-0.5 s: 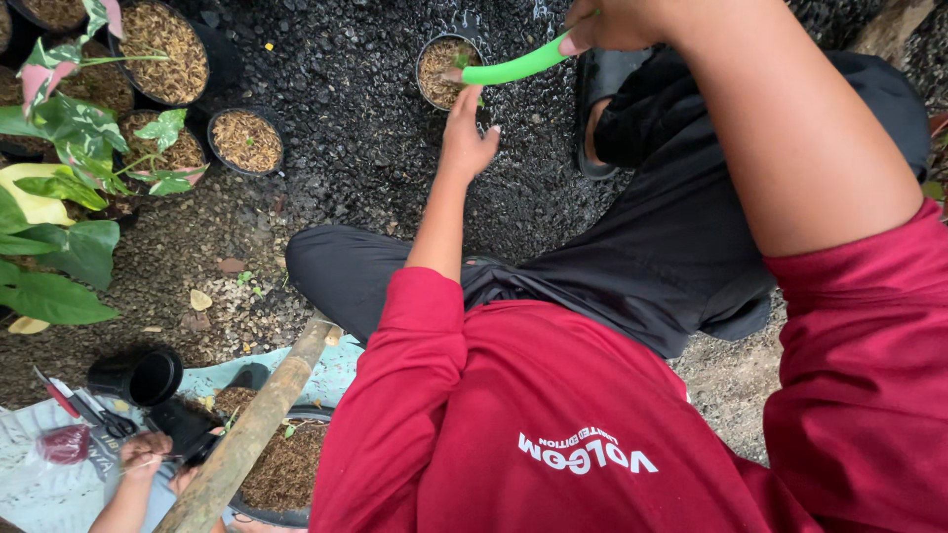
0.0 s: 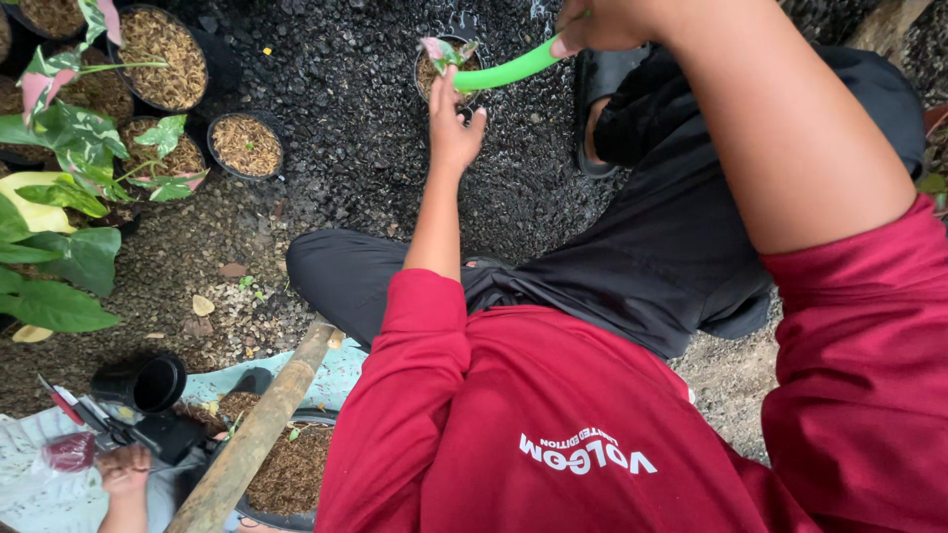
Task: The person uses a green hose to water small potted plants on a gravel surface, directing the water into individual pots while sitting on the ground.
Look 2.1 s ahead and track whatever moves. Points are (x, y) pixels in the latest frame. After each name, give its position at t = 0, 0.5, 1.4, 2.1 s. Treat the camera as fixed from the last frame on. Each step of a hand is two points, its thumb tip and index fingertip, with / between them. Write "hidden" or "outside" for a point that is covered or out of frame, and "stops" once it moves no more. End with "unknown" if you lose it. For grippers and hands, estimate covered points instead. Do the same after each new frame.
left hand: (485, 112)/(447, 68) (480, 97)/(451, 69) (446, 86)/(415, 69) (459, 93)/(439, 62)
right hand: (559, 49)/(564, 41) (561, 54)/(585, 50) (540, 45)/(565, 42) (530, 50)/(566, 46)

